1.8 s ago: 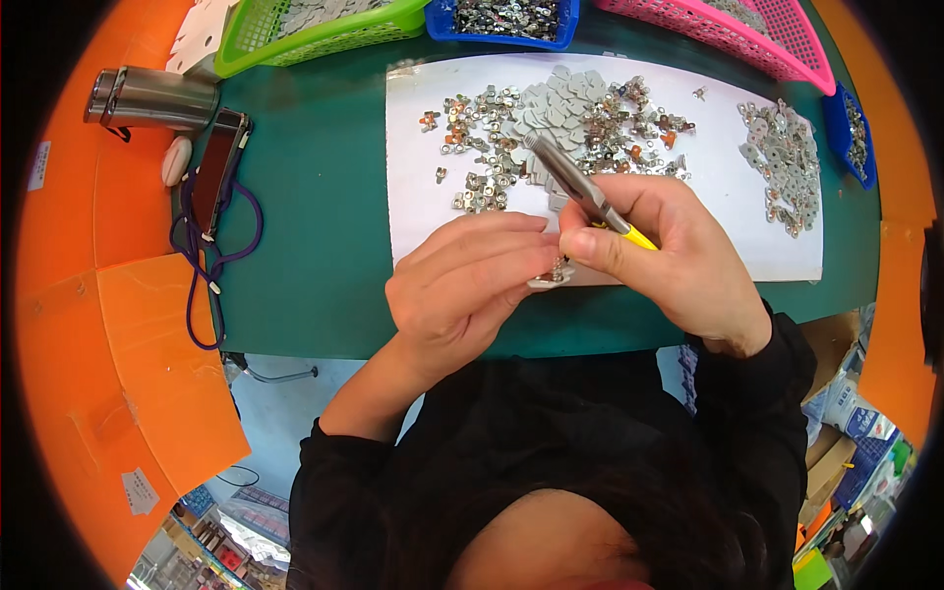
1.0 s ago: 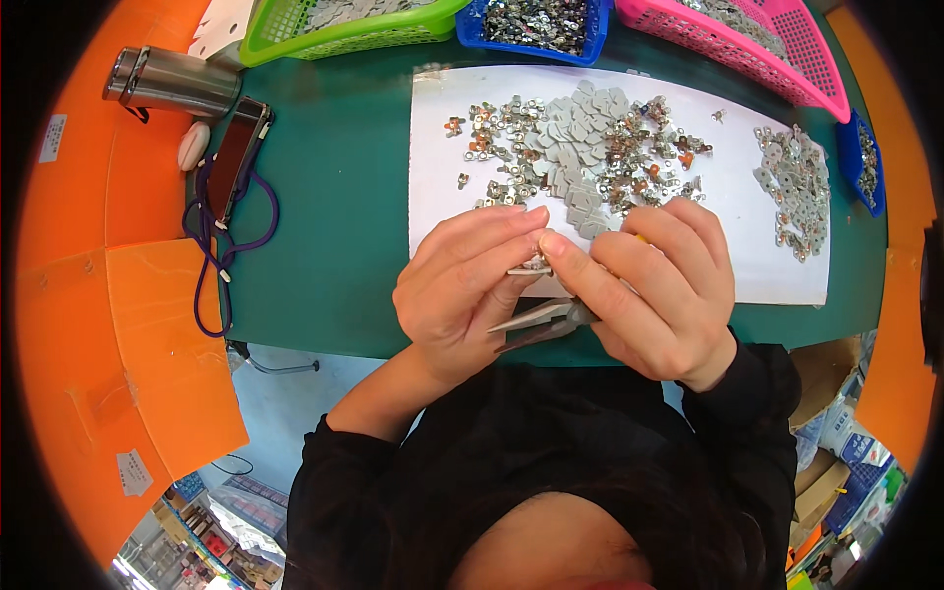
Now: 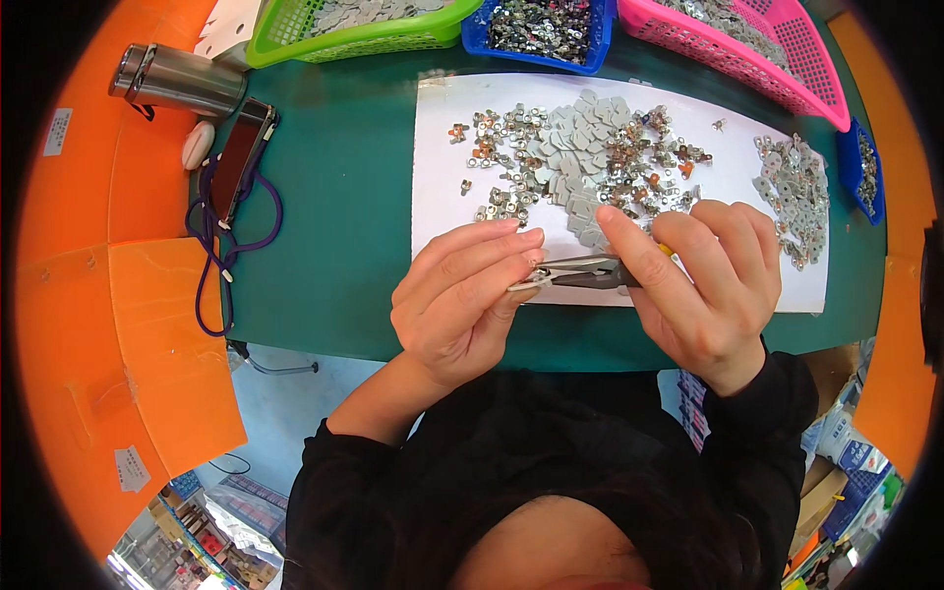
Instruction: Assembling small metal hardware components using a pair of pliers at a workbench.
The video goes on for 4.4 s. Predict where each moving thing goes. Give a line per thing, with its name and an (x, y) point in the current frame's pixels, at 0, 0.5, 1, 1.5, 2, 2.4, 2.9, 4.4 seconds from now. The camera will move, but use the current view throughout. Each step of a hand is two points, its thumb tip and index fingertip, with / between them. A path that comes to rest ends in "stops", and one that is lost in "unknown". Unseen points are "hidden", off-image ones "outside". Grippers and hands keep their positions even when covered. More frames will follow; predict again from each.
yellow-handled needle-nose pliers: (611, 273) (609, 263) (615, 291) (604, 299) (611, 268) (600, 271) (618, 271) (697, 244)
small grey plate with metal clip: (529, 282) (533, 266) (514, 237) (528, 271) (528, 249) (531, 243) (557, 237) (741, 177)
left hand: (543, 277)/(533, 250) (538, 254)/(526, 233) (515, 240)/(523, 238) (529, 267)/(533, 265) (527, 251)/(534, 252) (522, 249)/(536, 248) (554, 246)/(571, 247) (577, 231)/(579, 203)
right hand: (649, 259)/(623, 213) (658, 257)/(622, 214) (607, 321)/(591, 303) (590, 337)/(589, 342) (607, 286)/(613, 268) (593, 288)/(596, 277) (609, 284)/(613, 271) (678, 253)/(689, 242)

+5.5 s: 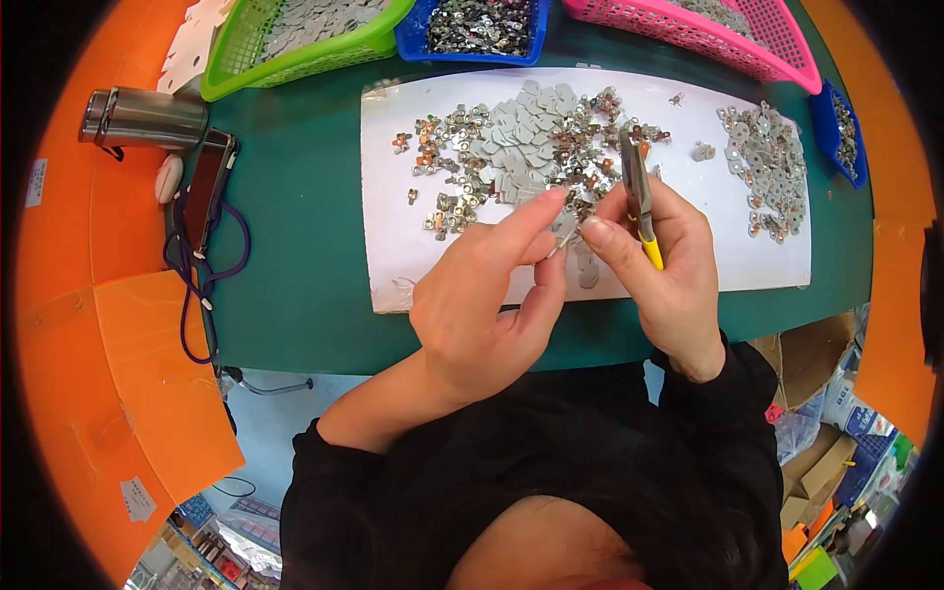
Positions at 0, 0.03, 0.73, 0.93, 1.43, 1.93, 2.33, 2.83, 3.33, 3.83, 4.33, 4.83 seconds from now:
yellow-handled needle-nose pliers: (637, 189) (636, 188) (632, 244) (610, 280) (608, 245) (599, 257) (595, 262) (588, 293) (587, 296) (573, 307) (602, 282) (603, 285)
small grey plate with metal clip: (563, 242) (563, 241) (559, 272) (547, 282) (525, 256) (521, 259) (520, 263) (515, 276) (522, 281) (510, 286) (524, 287) (522, 299)
left hand: (541, 243)/(548, 191) (538, 241)/(551, 193) (545, 270)/(556, 227) (524, 275)/(548, 241) (507, 260)/(524, 232) (510, 258)/(520, 239) (505, 260)/(507, 254) (501, 264)/(504, 269) (514, 279)/(505, 276) (503, 283)/(497, 293) (511, 273)/(504, 283) (510, 289)/(506, 298)
right hand: (582, 227)/(598, 230) (582, 227)/(598, 229) (570, 267)/(581, 255) (573, 279)/(570, 264) (628, 251)/(601, 211) (610, 267)/(590, 229) (608, 272)/(588, 238) (582, 325)/(577, 329) (579, 321)/(572, 341) (565, 342)/(560, 339) (606, 308)/(603, 276) (624, 304)/(619, 273)

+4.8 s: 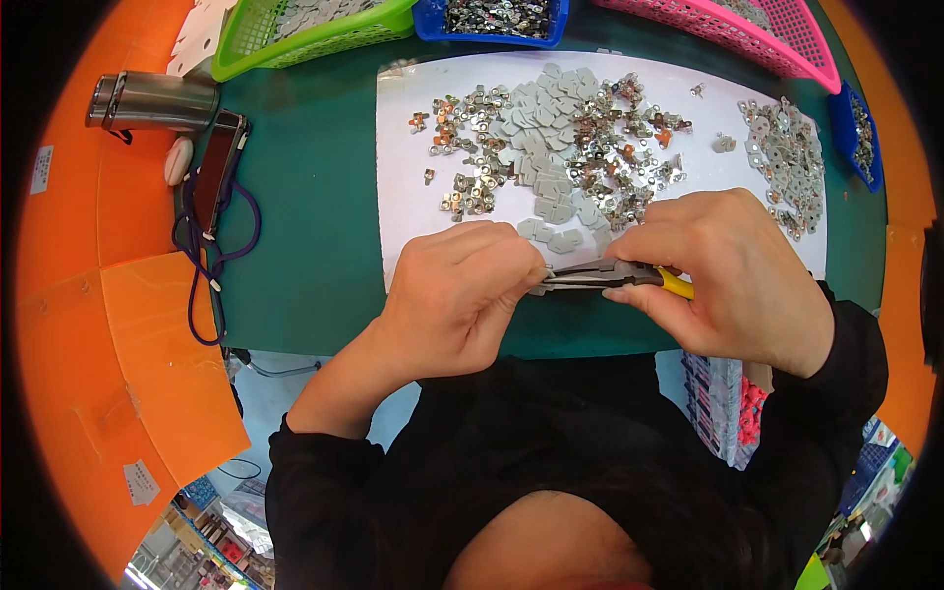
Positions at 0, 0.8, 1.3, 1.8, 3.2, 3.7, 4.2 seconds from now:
yellow-handled needle-nose pliers: (622, 273) (522, 215) (428, 159) (461, 158) hidden hidden (554, 190)
small grey plate with metal clip: (540, 283) (395, 261) (349, 221) (371, 200) (438, 213) (445, 213) (446, 216)
left hand: (528, 273)/(523, 282) (407, 272)/(399, 277) (320, 219)/(357, 226) (348, 202)/(378, 201) (406, 214)/(449, 215) (415, 211)/(465, 203) (416, 215)/(456, 224)
right hand: (643, 293)/(639, 261) (545, 233)/(520, 202) (441, 174)/(445, 147) (477, 182)/(464, 153) unknown

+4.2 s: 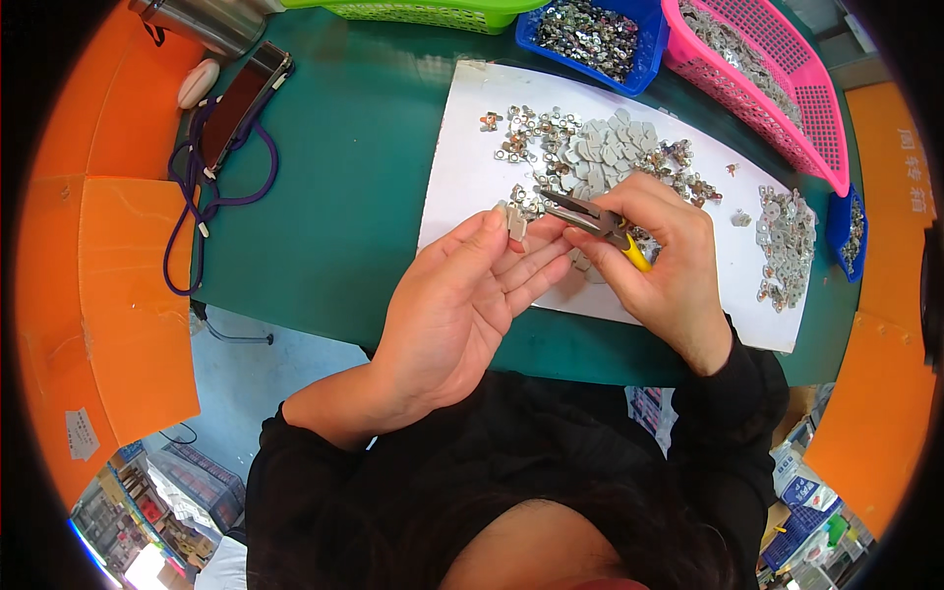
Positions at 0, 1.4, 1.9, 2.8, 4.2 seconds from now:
left hand: (482, 213)/(525, 234) (494, 204)/(521, 231) (493, 200)/(523, 225) (492, 203)/(532, 214) (503, 213)/(534, 240)

